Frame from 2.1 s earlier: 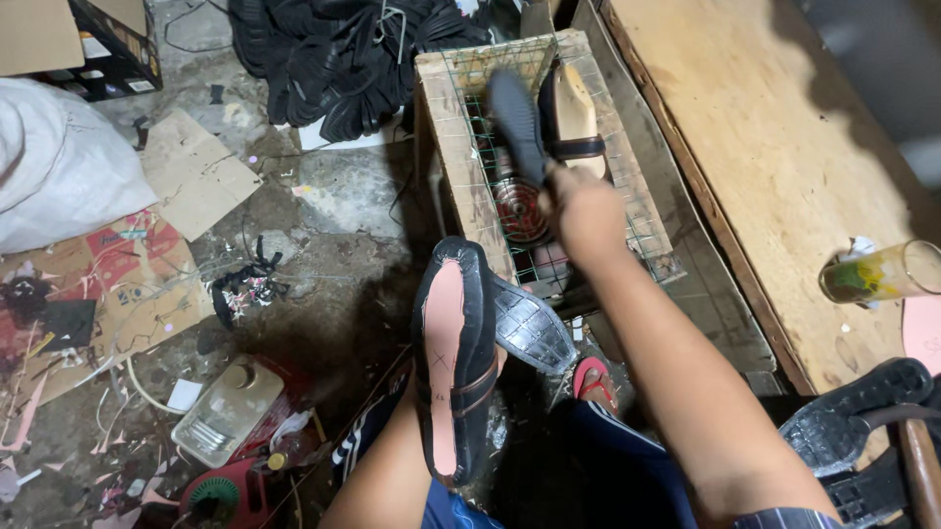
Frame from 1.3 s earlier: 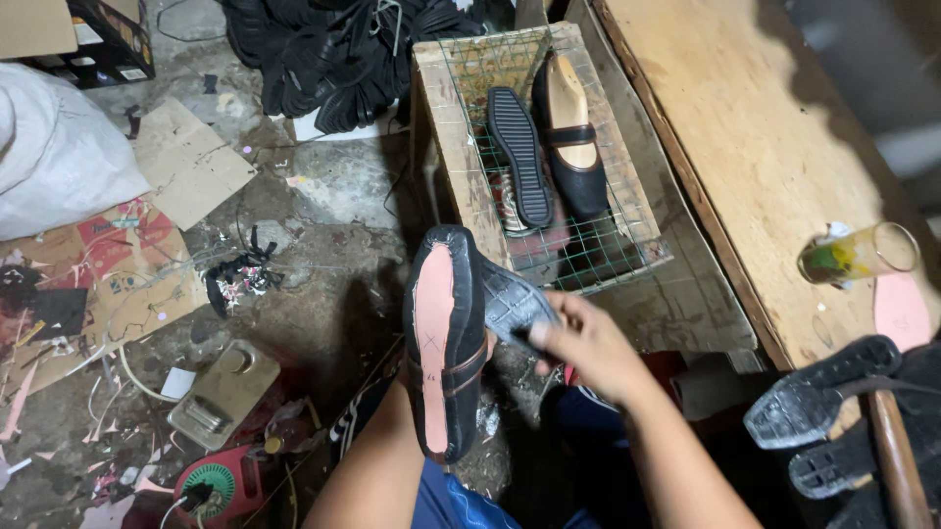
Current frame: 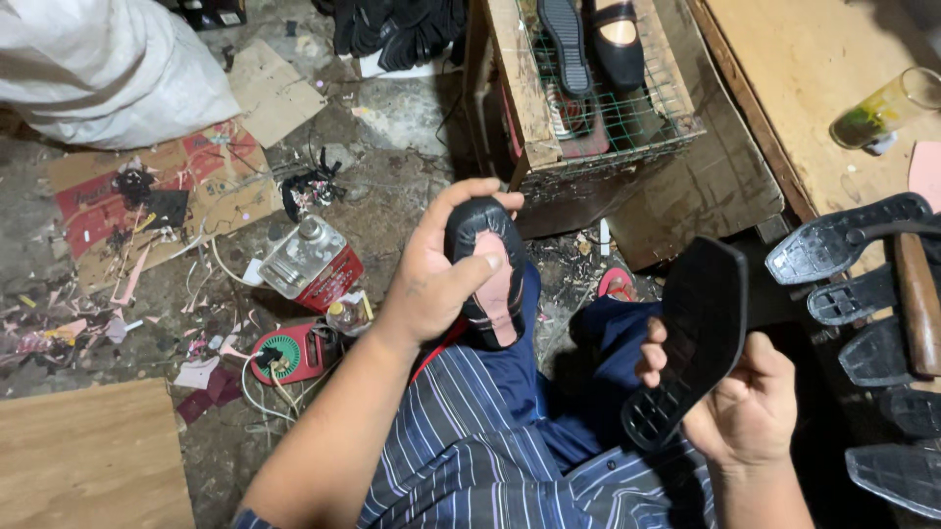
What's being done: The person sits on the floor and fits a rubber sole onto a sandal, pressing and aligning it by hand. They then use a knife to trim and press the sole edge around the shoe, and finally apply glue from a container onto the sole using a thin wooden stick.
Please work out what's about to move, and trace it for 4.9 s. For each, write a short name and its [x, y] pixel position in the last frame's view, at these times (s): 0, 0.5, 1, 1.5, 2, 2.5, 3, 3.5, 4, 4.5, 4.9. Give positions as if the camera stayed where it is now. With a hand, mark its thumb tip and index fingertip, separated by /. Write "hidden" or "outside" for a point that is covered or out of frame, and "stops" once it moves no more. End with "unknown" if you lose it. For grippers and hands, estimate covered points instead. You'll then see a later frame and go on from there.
black shoe with brown strap: [487, 273] [500, 248] [508, 241] [513, 239] [512, 246] [490, 274] [486, 267] [474, 278] [474, 278] [591, 303] [640, 377]
black ribbed rubber sole: [691, 341] [532, 308] [529, 306] [532, 307] [532, 315] [511, 248] [498, 235] [481, 248] [450, 299] [580, 332] [640, 417]
left hand: [490, 260]/[491, 190] [513, 299]/[515, 214] [538, 279]/[525, 215] [542, 274]/[531, 216] [537, 275]/[530, 223] [473, 176]/[459, 158] [449, 161]/[435, 157] [440, 193]/[420, 174] [422, 289]/[390, 224] [518, 312]/[500, 283] [570, 425]/[581, 366]
right hand: [739, 345]/[680, 326] [552, 325]/[535, 306] [547, 318]/[533, 303] [551, 316]/[536, 304] [552, 323]/[537, 311] [552, 348]/[559, 278] [545, 314]/[554, 265] [531, 333]/[556, 278] [509, 368]/[535, 315] [671, 385]/[694, 334] [731, 438]/[750, 412]

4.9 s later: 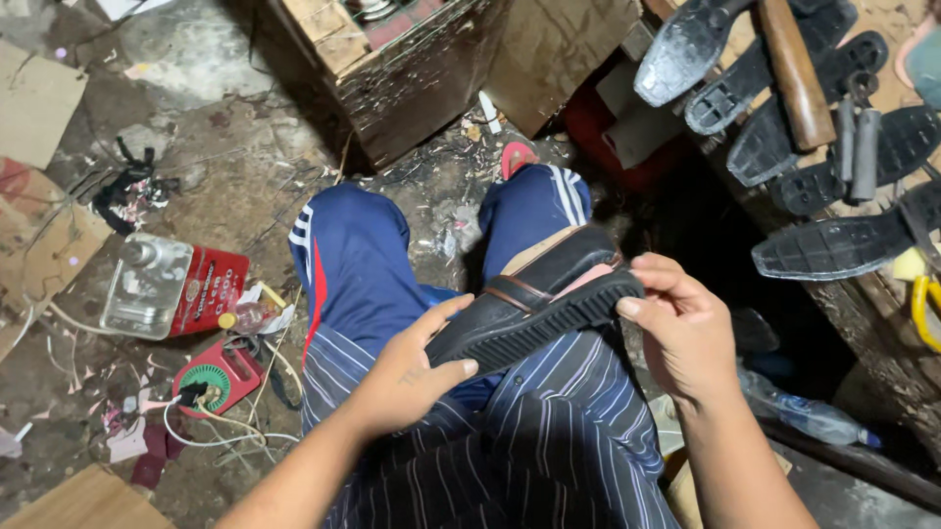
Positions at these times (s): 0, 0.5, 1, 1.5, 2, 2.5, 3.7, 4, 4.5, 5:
black shoe with brown strap: [526, 288] [494, 292] [468, 282] [455, 283] [465, 264] [448, 250] [389, 278] [418, 267] stops
black ribbed rubber sole: [538, 328] [516, 316] [482, 317] [470, 318] [475, 300] [471, 282] [405, 309] [424, 301] stops
left hand: [470, 370]/[467, 300] [571, 192]/[589, 196] [495, 192]/[529, 216] [476, 199]/[512, 219] [508, 318]/[500, 225] [484, 294]/[448, 211] [382, 313]/[369, 267] [387, 309]/[371, 265] [385, 308]/[379, 266] [403, 314]/[377, 268]
right hand: [628, 311]/[639, 277] [591, 298]/[599, 255] [532, 307]/[536, 264] [518, 304]/[524, 264] [515, 312]/[526, 280] [496, 303]/[503, 247] [422, 320]/[420, 272] [468, 304]/[469, 257] [466, 288]/[475, 268] [461, 291]/[462, 259]

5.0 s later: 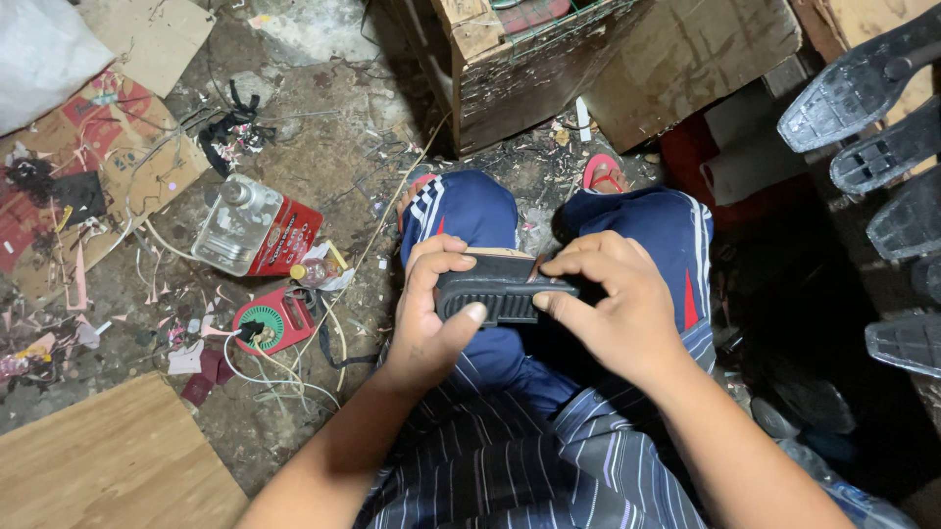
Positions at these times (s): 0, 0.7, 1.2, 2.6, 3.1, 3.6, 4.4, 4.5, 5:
black shoe with brown strap: [503, 269] [489, 277] [537, 253] [559, 265] [560, 266] [528, 250] [540, 273] [540, 274] [556, 279]
black ribbed rubber sole: [503, 304] [480, 308] [535, 284] [566, 298] [568, 299] [512, 286] [538, 308] [538, 309] [553, 309]
left hand: [479, 311]/[465, 261] [490, 310]/[469, 269] [487, 285]/[477, 248] [553, 302]/[540, 253] [548, 315]/[573, 237] [432, 238]/[446, 201] [534, 304]/[528, 279] [533, 307]/[529, 279] [538, 314]/[547, 274]
right hand: [544, 302]/[553, 270] [513, 303]/[537, 270] [595, 291]/[612, 245] [608, 297]/[630, 282] [604, 306]/[655, 263] [581, 322]/[587, 263] [553, 301]/[571, 291] [553, 302]/[569, 291] [570, 326]/[594, 281]

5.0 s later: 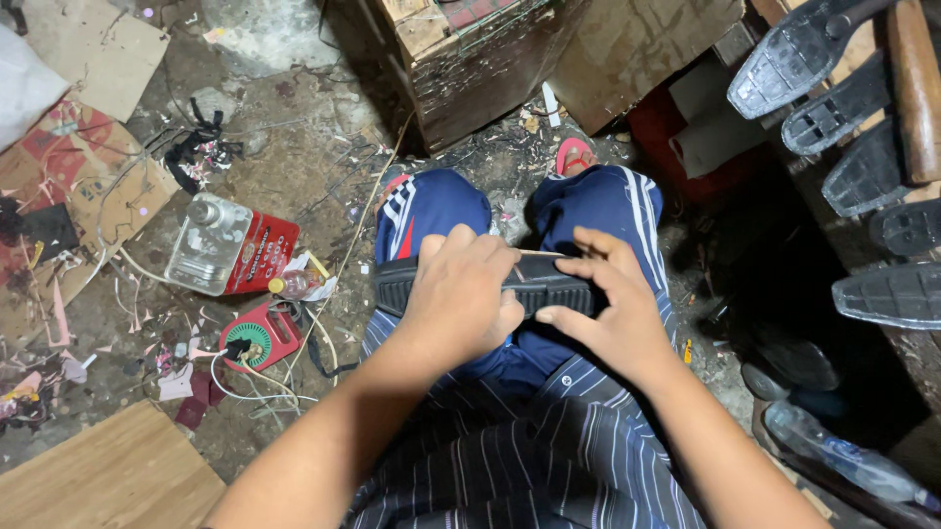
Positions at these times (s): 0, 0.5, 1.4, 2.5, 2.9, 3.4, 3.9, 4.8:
black shoe with brown strap: [526, 266] [527, 270] [532, 267] [533, 261] [482, 259] [474, 261] stops
black ribbed rubber sole: [526, 297] [518, 297] [524, 297] [531, 293] [476, 293] [466, 295] stops
left hand: [512, 303]/[516, 262] [533, 311]/[517, 269] [533, 306]/[515, 268] [532, 300]/[518, 264] [460, 307]/[454, 259] [457, 306]/[436, 267] [467, 301]/[434, 271] [454, 291]/[434, 272]
right hand: [545, 312]/[564, 264] [558, 306]/[574, 286] [568, 308]/[584, 288] [563, 301]/[568, 252] [518, 308]/[519, 267] [496, 306]/[502, 283] [495, 297]/[507, 284] [489, 303]/[495, 270]

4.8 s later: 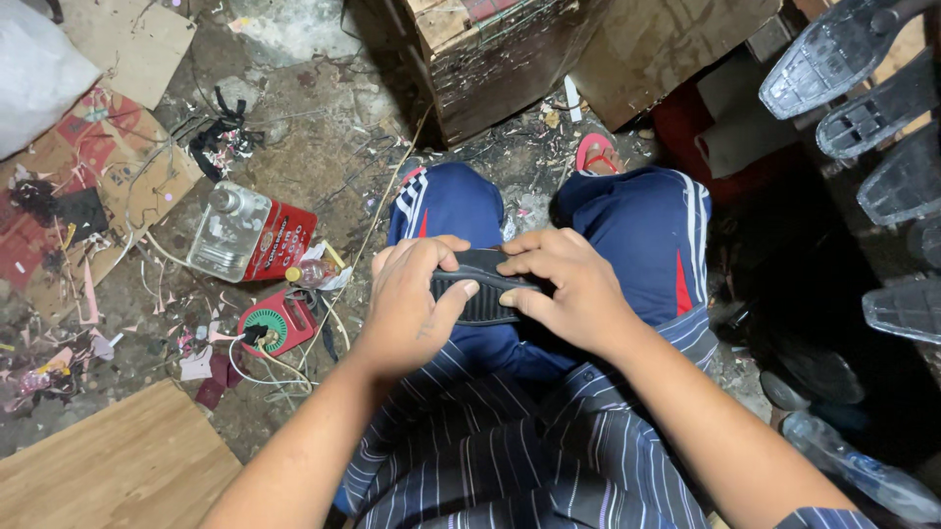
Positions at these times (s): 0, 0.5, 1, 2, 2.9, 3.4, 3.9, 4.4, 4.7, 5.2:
black shoe with brown strap: [482, 260] [477, 265] [468, 267] [502, 278] [580, 288] [641, 281] [588, 287] [590, 281] [579, 279] [573, 287]
black ribbed rubber sole: [482, 297] [480, 303] [477, 300] [508, 310] [584, 322] [653, 317] [596, 317] [599, 307] [585, 302] [580, 311]
left hand: [468, 288]/[449, 268] [472, 286]/[446, 262] [462, 311]/[449, 263] [512, 323]/[496, 254] [608, 338]/[585, 263] [653, 347]/[665, 245] [584, 353]/[599, 283] [589, 341]/[601, 280] [582, 329]/[580, 267] [559, 333]/[576, 267]
right hand: [503, 301]/[511, 268] [490, 296]/[511, 269] [492, 312]/[498, 273] [527, 316]/[533, 273] [592, 333]/[620, 300] [674, 323]/[707, 270] [624, 315]/[634, 261] [637, 300]/[632, 257] [603, 305]/[607, 278] [602, 306]/[618, 279]

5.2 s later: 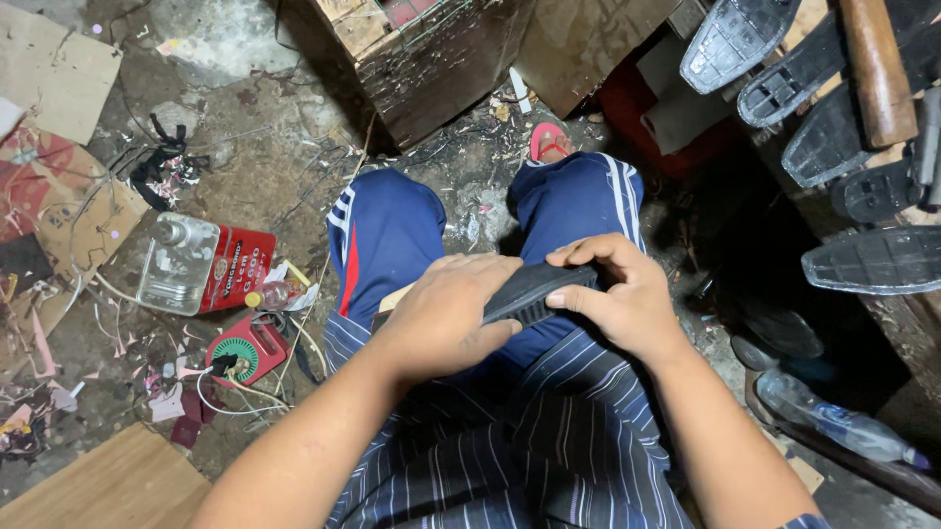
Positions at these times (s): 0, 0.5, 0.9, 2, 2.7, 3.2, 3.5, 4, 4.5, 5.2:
black shoe with brown strap: [523, 282] [495, 274] [460, 271] [485, 220] [489, 245] stops
black ribbed rubber sole: [532, 306] [501, 304] [458, 306] [493, 251] [493, 216] [492, 212] [491, 207] [499, 213] [496, 209] [485, 209]
wooden-handled cobbler's hammer: [878, 62] [878, 62] [878, 62] [864, 3] [703, 128] [612, 236] [572, 233] [763, 195] [655, 270] [599, 265]
left hand: [513, 330]/[523, 263] [482, 337]/[469, 249] [429, 336]/[402, 277] [434, 265]/[412, 227] [435, 209]/[427, 196] [433, 204]/[424, 195] [434, 203]/[423, 194] [433, 204]/[424, 197] [437, 195]/[426, 183] [449, 256]/[432, 194]
right hand: [554, 298]/[567, 269] [517, 301]/[527, 253] [498, 298]/[503, 245] [759, 85]/[801, 38] [686, 209]/[718, 181] [575, 288]/[587, 243] [576, 279]/[604, 255] [674, 265]/[681, 255] [640, 296]/[663, 284] [575, 319]/[575, 307]

